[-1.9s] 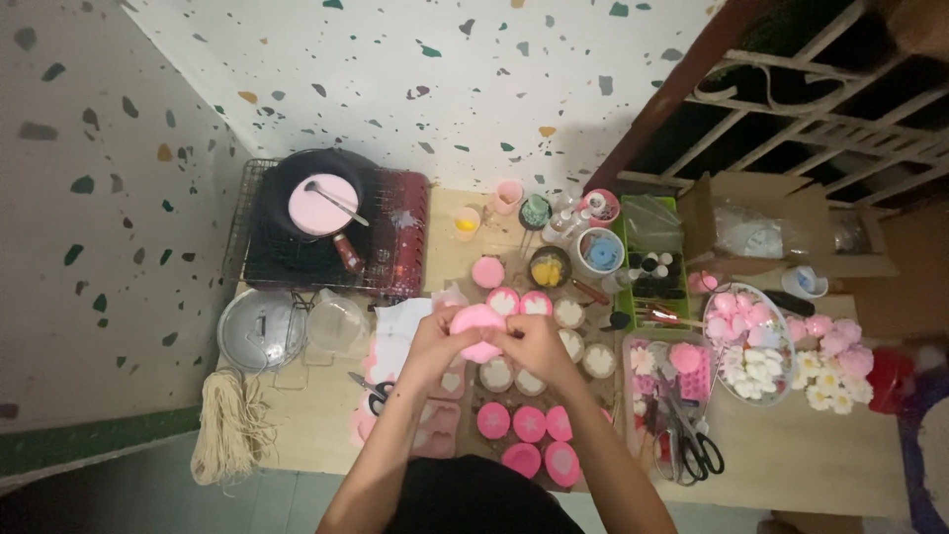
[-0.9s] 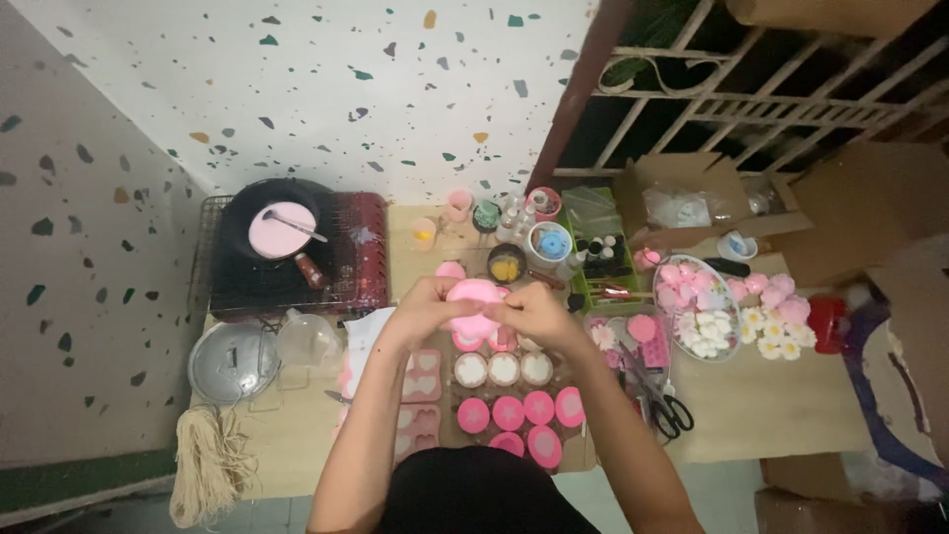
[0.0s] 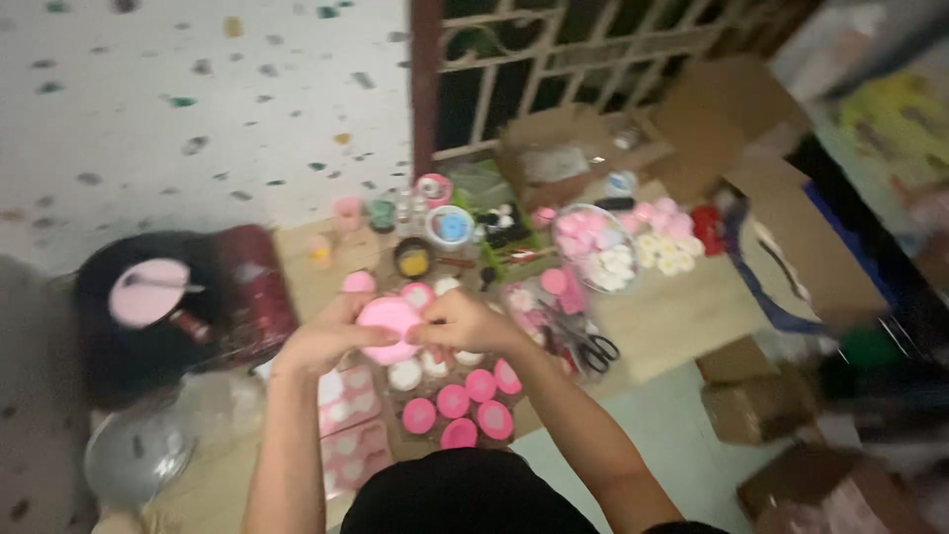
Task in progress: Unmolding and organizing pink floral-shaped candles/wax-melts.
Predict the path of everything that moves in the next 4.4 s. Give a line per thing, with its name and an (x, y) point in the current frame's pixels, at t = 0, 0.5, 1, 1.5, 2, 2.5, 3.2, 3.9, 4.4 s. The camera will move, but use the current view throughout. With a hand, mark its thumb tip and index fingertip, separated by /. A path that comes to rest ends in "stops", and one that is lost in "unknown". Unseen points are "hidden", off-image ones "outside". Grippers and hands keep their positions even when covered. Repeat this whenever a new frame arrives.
pink silicone flower mold with wax candle inside: (390, 329) (434, 330) (436, 307) (419, 330) (399, 323) (406, 344) (389, 324) (388, 346) (397, 349)
left hand: (391, 341)/(405, 313) (424, 333)/(452, 316) (438, 310)/(446, 295) (411, 341)/(435, 307) (403, 340)/(416, 305) (397, 366)/(425, 320) (393, 345)/(410, 299) (385, 379)/(417, 332) (392, 373)/(420, 325)
right hand: (414, 335)/(432, 349) (460, 352)/(467, 366) (456, 313)/(471, 334) (457, 344)/(473, 355) (416, 323)/(435, 341) (442, 354)/(468, 367) (413, 335)/(435, 358) (420, 369)/(454, 378) (427, 355)/(438, 372)

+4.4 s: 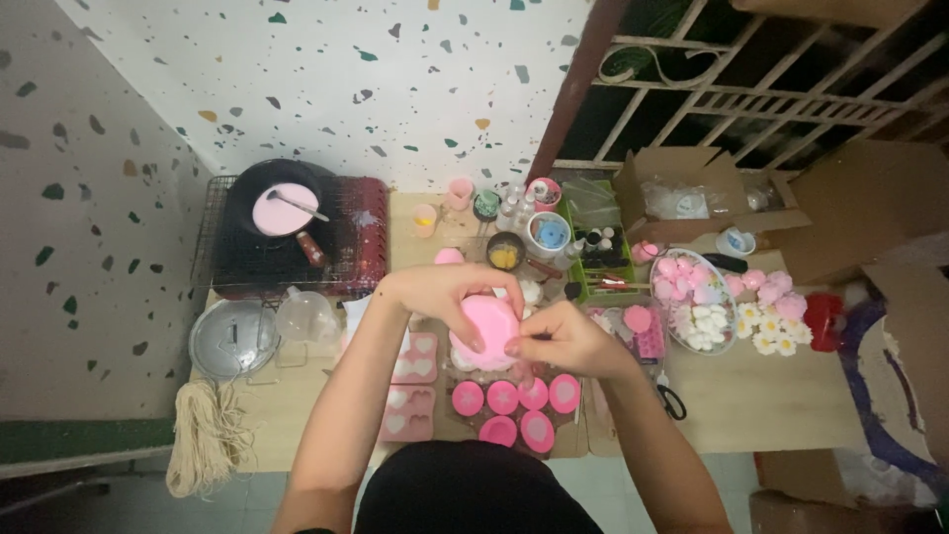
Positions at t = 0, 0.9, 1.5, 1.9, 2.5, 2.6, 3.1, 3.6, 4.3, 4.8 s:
pink silicone flower mold with wax candle inside: (486, 331) (479, 333) (485, 312) (483, 306) (481, 327) (475, 314) (470, 319) (480, 305) (477, 333) (473, 321)
left hand: (477, 351)/(515, 316) (470, 346)/(506, 319) (476, 331)/(509, 306) (483, 329)/(518, 288) (466, 350)/(505, 318) (468, 338)/(506, 303) (467, 338)/(504, 307) (479, 320)/(510, 287) (466, 350)/(498, 319) (472, 338)/(511, 293)
right hand: (512, 346)/(517, 366) (506, 357)/(516, 373) (512, 347)/(521, 363) (508, 321)/(512, 338) (536, 346)/(549, 369) (508, 342)/(518, 364) (498, 344)/(512, 356) (497, 320)/(509, 325) (523, 345)/(546, 365) (492, 336)/(518, 335)

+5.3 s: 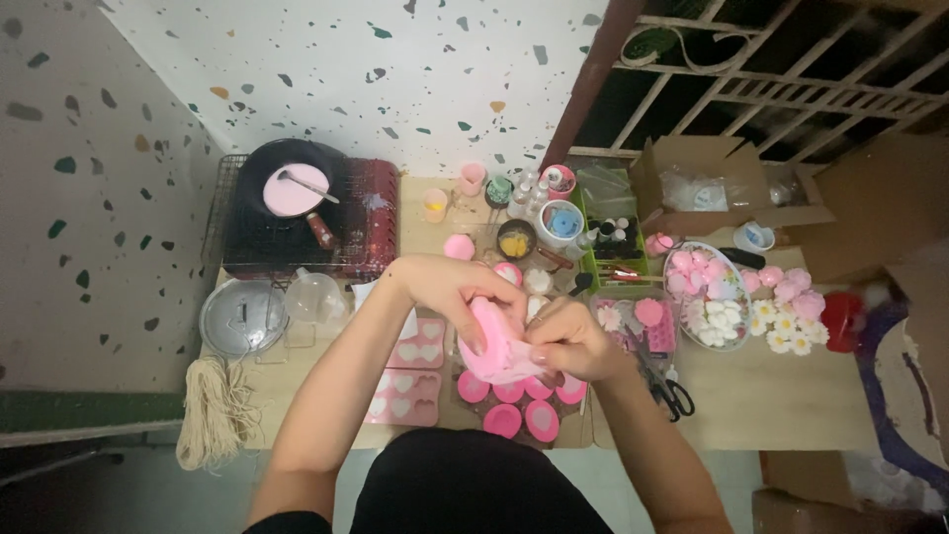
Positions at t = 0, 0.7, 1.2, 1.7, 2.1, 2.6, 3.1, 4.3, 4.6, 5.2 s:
pink silicone flower mold with wax candle inside: (494, 341) (481, 334) (479, 350) (475, 342) (471, 358) (494, 367) (481, 377) (475, 352) (484, 362) (465, 351)
left hand: (479, 357)/(515, 337) (483, 346)/(511, 318) (470, 368)/(498, 342) (469, 360)/(495, 336) (472, 372)/(499, 352) (479, 382)/(511, 362) (485, 383)/(495, 360) (480, 365)/(493, 336) (478, 378)/(504, 344) (466, 358)/(476, 335)
right hand: (529, 352)/(552, 370) (507, 346)/(526, 359) (507, 358)/(537, 361) (499, 347)/(520, 362) (493, 374)/(508, 382) (528, 382)/(544, 388) (492, 377)/(517, 380) (496, 361)/(516, 374) (515, 374)/(544, 386) (478, 354)/(500, 358)

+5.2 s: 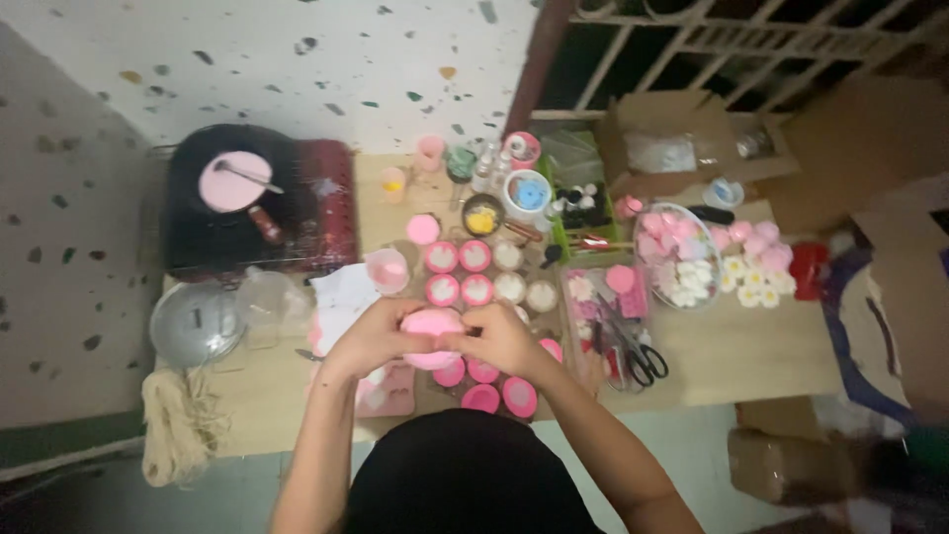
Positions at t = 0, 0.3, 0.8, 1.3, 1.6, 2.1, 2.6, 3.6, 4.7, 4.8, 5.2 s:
pink silicone flower mold with wax candle inside: (432, 338) (434, 348) (452, 318) (452, 347) (464, 352) (457, 312) (461, 333) (447, 331) (449, 340) (450, 346) (454, 352)
left hand: (432, 345)/(443, 320) (433, 352)/(449, 337) (450, 325)/(469, 304) (445, 366)/(483, 325) (449, 370)/(485, 333) (458, 326)/(478, 290) (446, 355)/(486, 319) (432, 351)/(469, 317) (436, 365)/(475, 329) (432, 370)/(471, 336) (431, 373)/(471, 340)
right hand: (446, 340)/(469, 342) (459, 358)/(471, 374) (491, 321)/(502, 338) (483, 358)/(506, 377) (513, 364)/(534, 370) (473, 317)/(495, 328) (494, 347)/(518, 364) (477, 345)/(499, 362) (473, 363)/(498, 379) (473, 371)/(505, 385) (476, 370)/(510, 385)

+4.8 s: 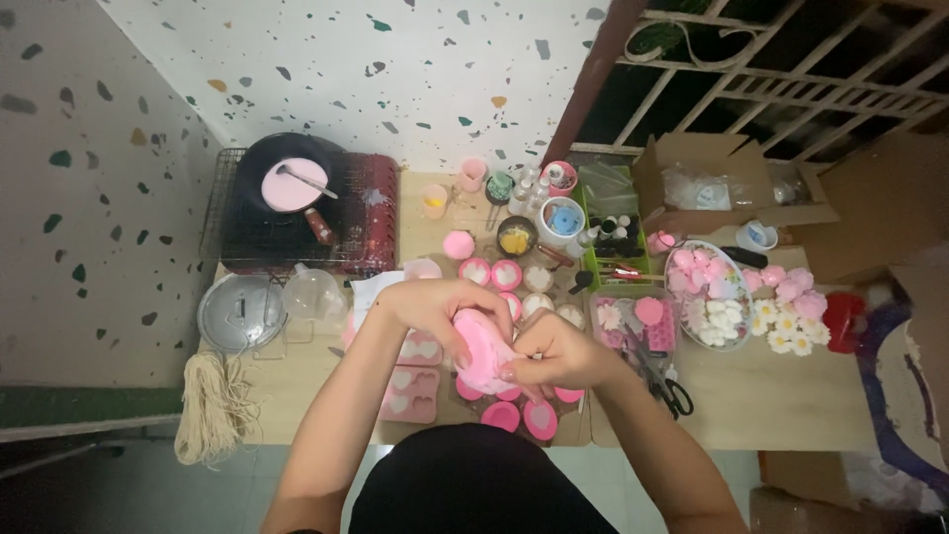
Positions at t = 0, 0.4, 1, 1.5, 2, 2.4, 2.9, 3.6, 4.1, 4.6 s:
pink silicone flower mold with wax candle inside: (483, 350) (487, 356) (487, 362) (480, 336) (484, 361) (486, 356) (484, 310) (482, 364) (485, 345) (482, 310)
left hand: (464, 371)/(504, 343) (463, 375)/(502, 347) (460, 381)/(500, 352) (465, 357)/(495, 324) (459, 381)/(503, 354) (459, 374)/(499, 348) (487, 321)/(504, 292) (458, 387)/(493, 351) (455, 370)/(495, 332) (480, 329)/(503, 295)
right hand: (504, 375)/(533, 392) (508, 374)/(539, 393) (517, 389)/(549, 386) (495, 354)/(532, 350) (509, 385)/(536, 394) (531, 386)/(554, 385) (491, 335)/(512, 320) (505, 387)/(552, 371) (537, 362)/(544, 377) (498, 339)/(524, 328)

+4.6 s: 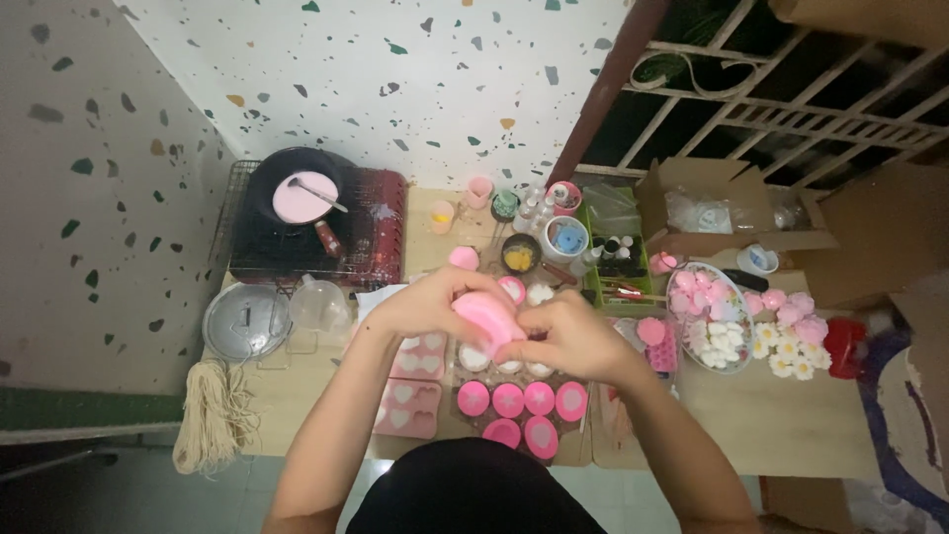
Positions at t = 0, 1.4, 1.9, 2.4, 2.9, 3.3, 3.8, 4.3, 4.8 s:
pink silicone flower mold with wax candle inside: (488, 323) (502, 248) (509, 288) (508, 331) (503, 290) (500, 321) (505, 343) (506, 346) (493, 295)
left hand: (485, 343)/(508, 310) (504, 270)/(503, 222) (506, 311)/(528, 276) (484, 345)/(514, 311) (511, 300)/(526, 274) (493, 343)/(520, 309) (477, 364)/(505, 332) (472, 365)/(505, 335) (490, 305)/(508, 276)
right hand: (503, 352)/(528, 342) (624, 437)/(627, 389) (522, 322)/(541, 295) (528, 335)/(554, 346) (524, 299)/(540, 294) (521, 341)/(538, 343) (532, 354)/(557, 354) (543, 359)/(557, 359) (502, 339)/(523, 327)

